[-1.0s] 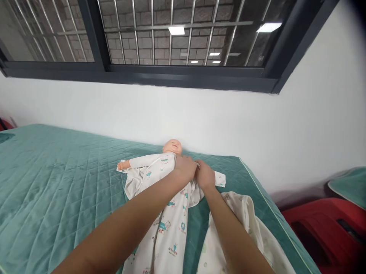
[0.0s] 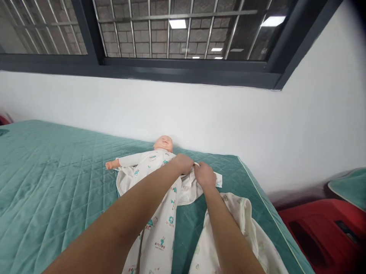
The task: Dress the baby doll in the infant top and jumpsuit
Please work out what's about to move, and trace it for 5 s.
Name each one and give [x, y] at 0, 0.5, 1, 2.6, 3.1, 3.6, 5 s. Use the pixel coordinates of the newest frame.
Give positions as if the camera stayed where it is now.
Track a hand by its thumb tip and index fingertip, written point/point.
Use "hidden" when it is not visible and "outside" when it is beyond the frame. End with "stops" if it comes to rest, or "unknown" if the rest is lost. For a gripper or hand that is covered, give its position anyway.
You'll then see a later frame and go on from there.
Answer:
baby doll: [157, 158] [151, 157] [143, 154] [147, 161] [151, 157] [150, 165] [150, 165]
white pants with teal print: [157, 225] [157, 225] [157, 225] [157, 225] [157, 225] [157, 225] [136, 226]
white top with teal print: [190, 189] [188, 186] [185, 181] [188, 184] stops
left hand: [187, 172]/[190, 169] [184, 165]/[186, 161] [176, 158]/[179, 154] [135, 169]/[134, 163] [147, 152]/[147, 148] [150, 155]/[150, 148] [132, 183]/[129, 193]
right hand: [196, 164]/[196, 167] [201, 164]/[199, 165] [205, 162]/[202, 160] [200, 160]/[202, 159] [207, 160]/[208, 157] [196, 160]/[199, 157] [162, 177]/[163, 175]

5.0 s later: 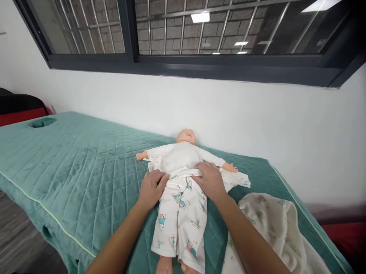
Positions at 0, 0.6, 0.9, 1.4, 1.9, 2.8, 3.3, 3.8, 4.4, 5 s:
white pants with teal print: [181, 213] [177, 221] [180, 214] [178, 220] [178, 226] [177, 248] outside outside hidden outside
left hand: [168, 174]/[164, 183] [170, 185]/[167, 182] [176, 174]/[173, 176] [167, 188]/[159, 202] [171, 204]/[168, 196] outside/[170, 232] outside unknown
right hand: [194, 173]/[195, 171] [186, 201]/[190, 199] [191, 193]/[194, 185] [190, 196]/[192, 193] [191, 229]/[194, 227] outside/[182, 264] outside unknown

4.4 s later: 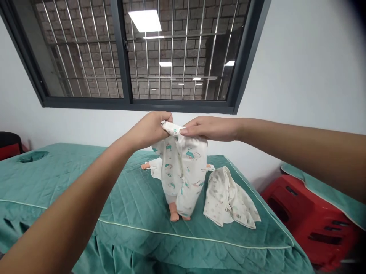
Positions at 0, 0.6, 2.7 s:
baby doll: [174, 210] [174, 210] [125, 158]
white pants with teal print: [183, 166] [167, 187] [148, 190]
left hand: [173, 133]/[170, 132] [155, 139]/[138, 144] [118, 157]/[120, 164]
right hand: [180, 136]/[185, 145] [176, 145]/[190, 147] [138, 147]/[141, 147]

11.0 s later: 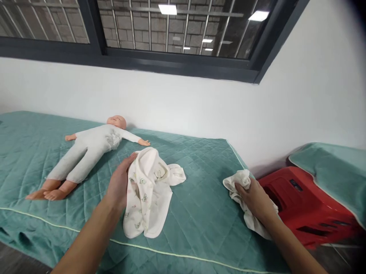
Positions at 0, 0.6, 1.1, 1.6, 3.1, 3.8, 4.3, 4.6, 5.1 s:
cream floral infant top: [149, 190] [147, 196] [182, 179] [198, 175] [173, 167] [173, 169] [171, 168] [172, 168] [178, 168]
cream floral jumpsuit: [249, 199] [254, 205] stops
left hand: [140, 153]/[143, 157] [150, 157]/[145, 161] [185, 147]/[187, 146] [134, 155]/[136, 150] [161, 151]/[159, 144] [162, 158]/[159, 151] [158, 174]/[159, 165] [133, 188]/[140, 178] [130, 175]/[132, 175]
right hand: [235, 181]/[240, 181] [244, 185]/[260, 165] [209, 141]/[193, 142] [250, 158]/[237, 154] [180, 153]/[186, 145] [178, 156]/[185, 150] [174, 183]/[178, 171] [168, 198]/[170, 176] [155, 151]/[160, 143]

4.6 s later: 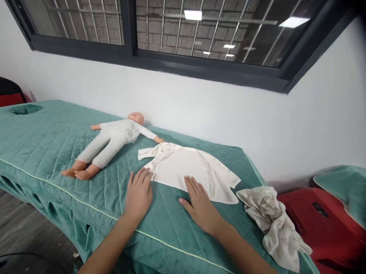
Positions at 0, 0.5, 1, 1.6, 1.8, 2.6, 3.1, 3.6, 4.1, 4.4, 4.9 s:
cream floral infant top: [188, 169] [192, 170] [196, 169] [197, 172] stops
left hand: [149, 182]/[155, 174] [146, 170]/[147, 169] [155, 163]/[155, 163] [174, 175]/[176, 175] [172, 173]/[174, 173] [146, 144]/[144, 140] [161, 152]/[162, 147] [159, 154]/[162, 153] [165, 159]/[167, 158] [173, 186]/[176, 175] [159, 179]/[165, 173]
right hand: [181, 197]/[184, 177] [170, 151]/[175, 144] [169, 150]/[170, 146] [178, 149]/[181, 143] [177, 151]/[179, 145] [179, 152]/[179, 147] [179, 154]/[180, 149] [180, 148]/[180, 143] [184, 151]/[185, 146] [182, 153]/[184, 149] [184, 153]/[185, 150]

